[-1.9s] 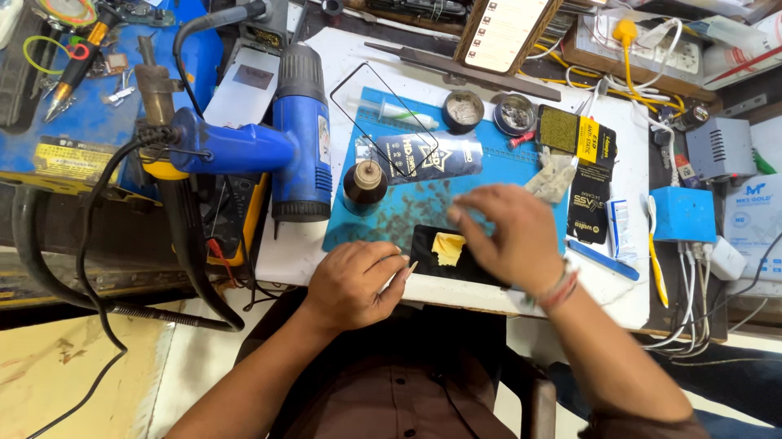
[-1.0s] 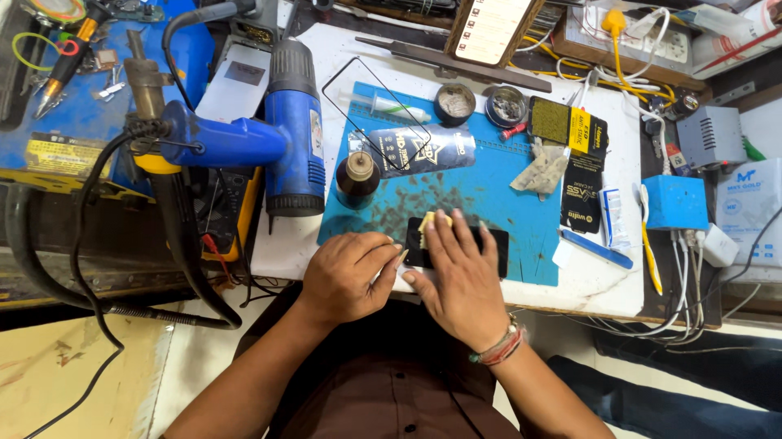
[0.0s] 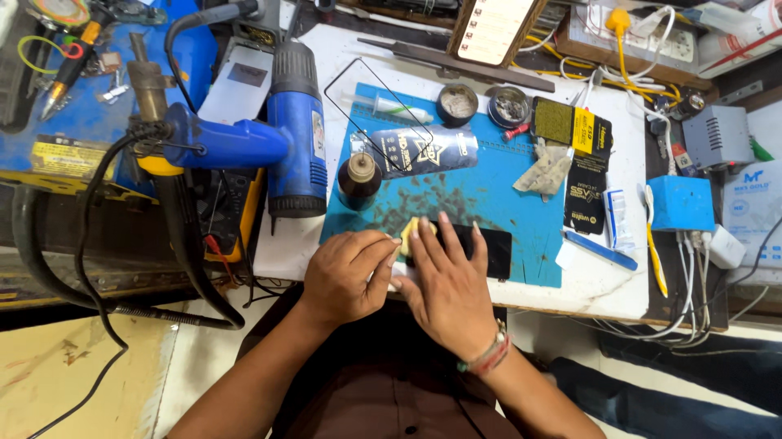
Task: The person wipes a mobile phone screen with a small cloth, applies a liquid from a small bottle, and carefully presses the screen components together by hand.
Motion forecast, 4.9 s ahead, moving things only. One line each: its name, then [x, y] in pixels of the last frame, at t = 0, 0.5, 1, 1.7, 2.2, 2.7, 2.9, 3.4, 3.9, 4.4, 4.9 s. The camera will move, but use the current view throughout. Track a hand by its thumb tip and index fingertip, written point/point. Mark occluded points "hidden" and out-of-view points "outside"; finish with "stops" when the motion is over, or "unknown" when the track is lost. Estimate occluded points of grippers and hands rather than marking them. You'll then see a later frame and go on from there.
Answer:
small yellow cloth: [413, 234] [406, 228] [455, 237] [448, 233] [418, 245] stops
left hand: [391, 256]/[394, 241] [391, 258]/[393, 242] [393, 256]/[394, 242] [395, 257]/[395, 242] [395, 258]/[396, 243] [398, 262]/[396, 249] [398, 263]/[396, 248] [398, 264]/[396, 249] [398, 265]/[396, 251] [399, 263]/[396, 249] [382, 258]/[383, 229]
right hand: [398, 279]/[416, 232] [398, 266]/[411, 223] [438, 268]/[462, 232] [423, 265]/[454, 228] [423, 265]/[423, 234] [495, 75]/[548, 40] [492, 68]/[544, 26] [489, 73]/[534, 36] [473, 77]/[484, 74] [463, 108]/[472, 98] [395, 285]/[419, 233]

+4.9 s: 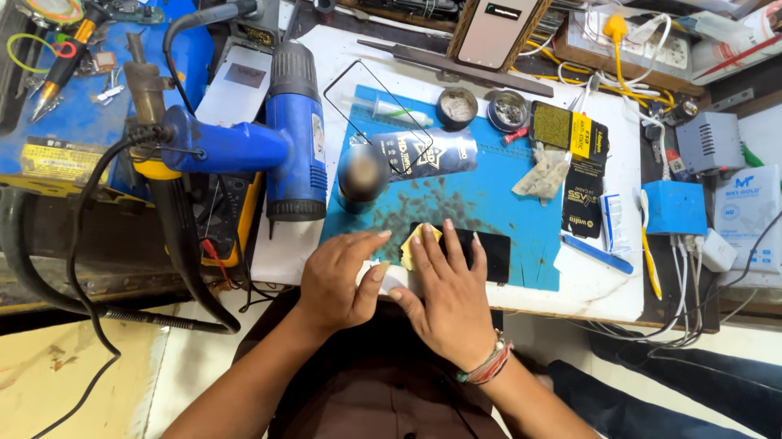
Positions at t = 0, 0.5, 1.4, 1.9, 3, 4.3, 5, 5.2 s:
small yellow cloth: [418, 245] [410, 239] [438, 235] [423, 240] [419, 239] [416, 240] [409, 237] [408, 237]
left hand: [382, 263]/[384, 234] [382, 265]/[380, 234] [385, 266]/[381, 234] [388, 268]/[384, 235] [398, 271]/[392, 238] [388, 270]/[386, 237] stops
right hand: [395, 290]/[419, 238] [386, 284]/[420, 228] [399, 270]/[435, 224] [391, 277]/[423, 221] [400, 274]/[418, 232] [385, 288]/[414, 231] stops

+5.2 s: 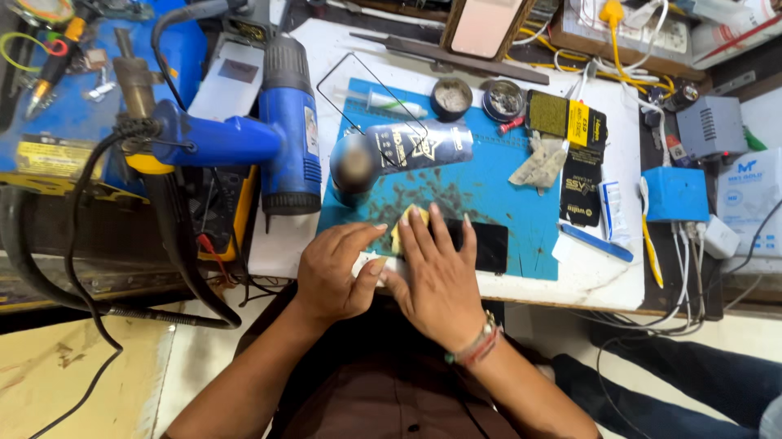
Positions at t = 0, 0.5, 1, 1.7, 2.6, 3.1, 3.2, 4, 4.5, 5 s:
small yellow cloth: [407, 227] [405, 226] [437, 243] [421, 238] stops
right hand: [384, 278]/[410, 223] [383, 272]/[411, 218] [401, 280]/[434, 228] [490, 62]/[564, 10] [478, 63]/outside [482, 56]/outside [490, 62]/outside [472, 50]/[484, 31] [471, 54]/[486, 20] [452, 97]/[467, 81]

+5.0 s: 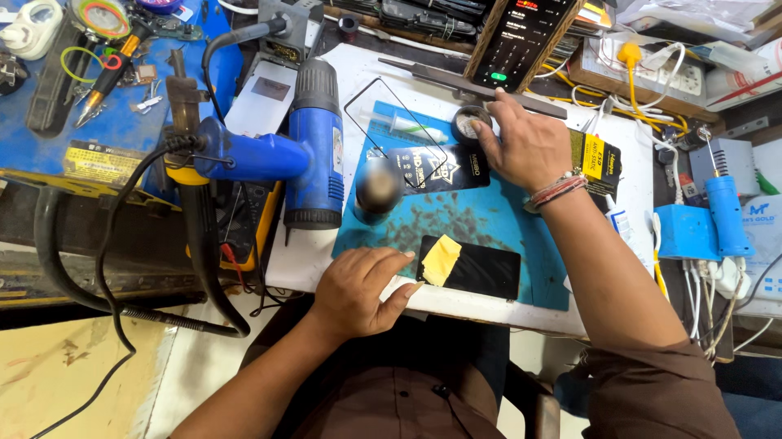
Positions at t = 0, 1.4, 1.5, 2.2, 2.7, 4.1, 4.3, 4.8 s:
small yellow cloth: [441, 260] [439, 260] [438, 246] [503, 260] [479, 271] [444, 244] [433, 269] [434, 254]
left hand: [413, 287]/[406, 255] [402, 276]/[400, 248] [400, 273]/[396, 246] [401, 279]/[400, 250] stops
right hand: [477, 126]/[492, 111] [402, 308]/[438, 252] [402, 302]/[437, 250] [452, 291]/[501, 255] [432, 316]/[485, 269] [402, 291]/[449, 240] [392, 316]/[432, 260] [399, 299]/[433, 250]

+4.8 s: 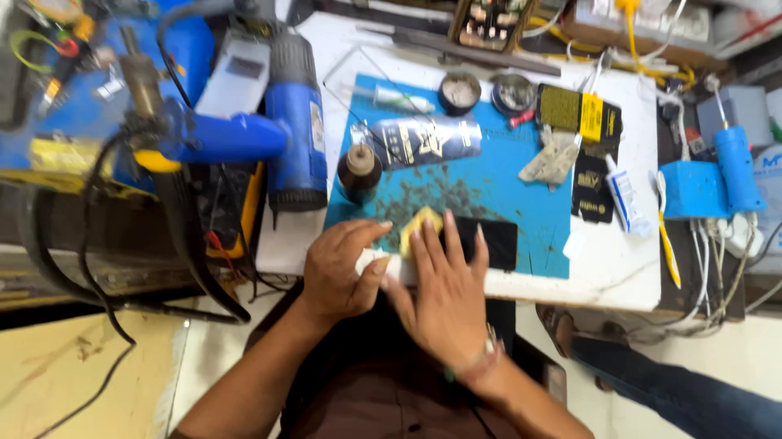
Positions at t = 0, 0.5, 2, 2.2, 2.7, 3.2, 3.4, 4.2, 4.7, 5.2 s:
small yellow cloth: [419, 229] [414, 216] [416, 206] [419, 217] [422, 227] [407, 286] [415, 317] [417, 308] [419, 282] [439, 290]
left hand: [384, 257]/[382, 225] [382, 253]/[380, 222] [381, 252]/[380, 222] [377, 246]/[376, 219] [378, 248]/[378, 220] [386, 274]/[386, 234] [406, 301]/[415, 294] [406, 303]/[416, 280] [406, 295]/[413, 254] [425, 301]/[435, 264]
right hand: [386, 277]/[418, 225] [387, 276]/[417, 223] [410, 233]/[413, 226] [411, 241]/[412, 231] [419, 244]/[416, 235] [432, 282]/[424, 281] [446, 336]/[437, 313] [510, 357]/[512, 335] [644, 333]/[658, 299] [564, 324]/[585, 284]

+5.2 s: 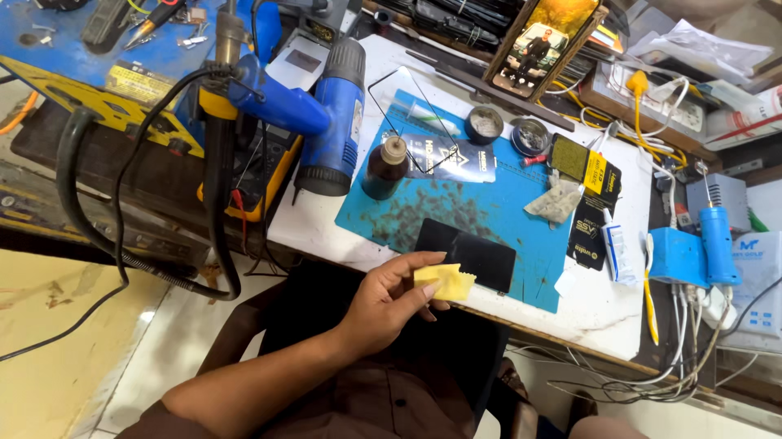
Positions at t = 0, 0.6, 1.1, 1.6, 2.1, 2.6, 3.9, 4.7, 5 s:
small yellow cloth: [445, 283] [438, 239] [482, 245] [476, 239] [480, 250] [497, 235] [495, 246] [523, 241] [518, 244]
left hand: [430, 290]/[444, 259] [400, 236]/[431, 222] [470, 254]/[480, 230] [465, 224]/[469, 232] [472, 215]/[477, 229] [462, 206]/[471, 214] [446, 233]/[467, 235] [472, 224]/[502, 161] [519, 264]/[541, 228]
right hand: [558, 321]/[581, 287] [435, 258]/[442, 230] [506, 254]/[481, 256] [502, 252]/[523, 234] [515, 254]/[497, 248] [562, 240]/[539, 249] [529, 266]/[534, 243] [550, 245]/[545, 204] [550, 247]/[541, 214]

